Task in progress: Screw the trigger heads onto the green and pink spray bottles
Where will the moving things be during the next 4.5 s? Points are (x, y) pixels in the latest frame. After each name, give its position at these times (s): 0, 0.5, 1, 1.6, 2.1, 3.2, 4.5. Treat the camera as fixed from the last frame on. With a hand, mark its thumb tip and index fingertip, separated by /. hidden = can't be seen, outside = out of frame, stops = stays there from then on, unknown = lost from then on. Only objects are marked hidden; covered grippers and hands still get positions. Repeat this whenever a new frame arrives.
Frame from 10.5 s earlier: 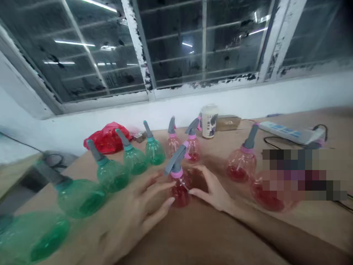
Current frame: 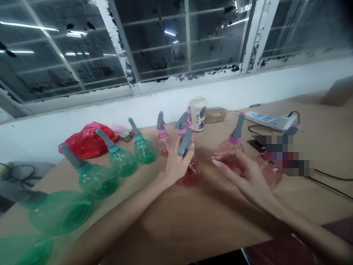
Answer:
pink spray bottle with grey trigger: (188, 163) (200, 147) (205, 142) stops
pink spray bottle with grey trigger: (232, 149) (232, 149) (232, 149) (232, 149) (233, 146) (170, 207) (175, 190)
left hand: (192, 145)/(192, 142) (205, 130)/(205, 128) (213, 123)/(209, 117) (211, 150)/(204, 133) (245, 145)/(236, 131) (182, 197)/(167, 161) (182, 166)/(182, 165)
right hand: (218, 165)/(217, 159) (281, 222)/(271, 210) unknown

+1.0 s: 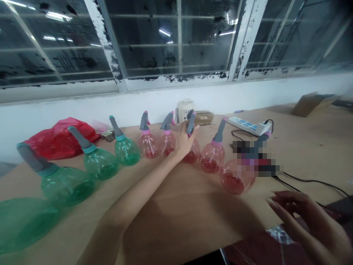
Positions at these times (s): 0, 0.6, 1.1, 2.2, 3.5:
pink spray bottle with grey trigger: (213, 154) (213, 154) (215, 151) (147, 214) (155, 196)
left hand: (197, 127)/(194, 121) (193, 154)/(188, 137) (226, 151)/(218, 137) (159, 205)/(147, 165) (162, 171)/(162, 170)

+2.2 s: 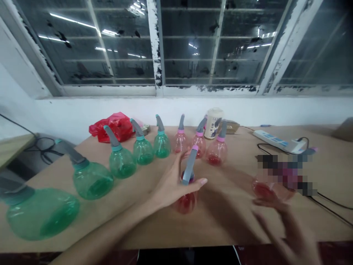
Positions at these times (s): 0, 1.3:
pink spray bottle with grey trigger: (186, 191) (191, 179)
left hand: (203, 182)/(191, 152) (203, 159)/(201, 159)

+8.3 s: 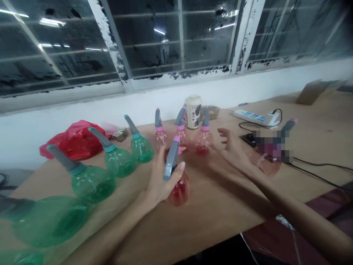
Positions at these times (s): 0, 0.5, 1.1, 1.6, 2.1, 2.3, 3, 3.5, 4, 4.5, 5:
pink spray bottle with grey trigger: (177, 182) (176, 184) (186, 175) (223, 153) (228, 146) (228, 143) (228, 147) stops
pink spray bottle with grey trigger: (267, 157) (267, 157) (267, 157) (267, 157) (268, 159) (271, 161) (193, 200) (156, 201) (162, 187) (162, 181) (164, 178)
left hand: (181, 163)/(179, 149) (186, 174)/(170, 146) (197, 186)/(183, 164) (234, 165)/(218, 146) (235, 155)/(222, 136) (234, 153)/(223, 134) (169, 192)/(174, 176) (170, 178)/(158, 156) (165, 163)/(168, 156) (170, 158)/(168, 162) (173, 155)/(172, 155)
right hand: (210, 143)/(218, 130) (199, 145)/(205, 130) (219, 162)/(225, 142) (267, 163)/(282, 137) (265, 160)/(272, 146) (268, 162)/(273, 152) (185, 211)/(194, 181) (152, 210)/(156, 183) (181, 190)/(180, 174) (185, 186)/(184, 173) (185, 183)/(186, 174)

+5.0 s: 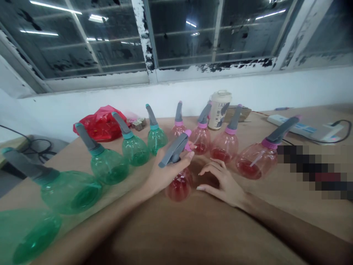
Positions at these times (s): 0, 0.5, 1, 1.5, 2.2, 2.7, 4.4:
right hand: (198, 187)/(201, 177) (200, 180)/(203, 178) (201, 176)/(204, 178) stops

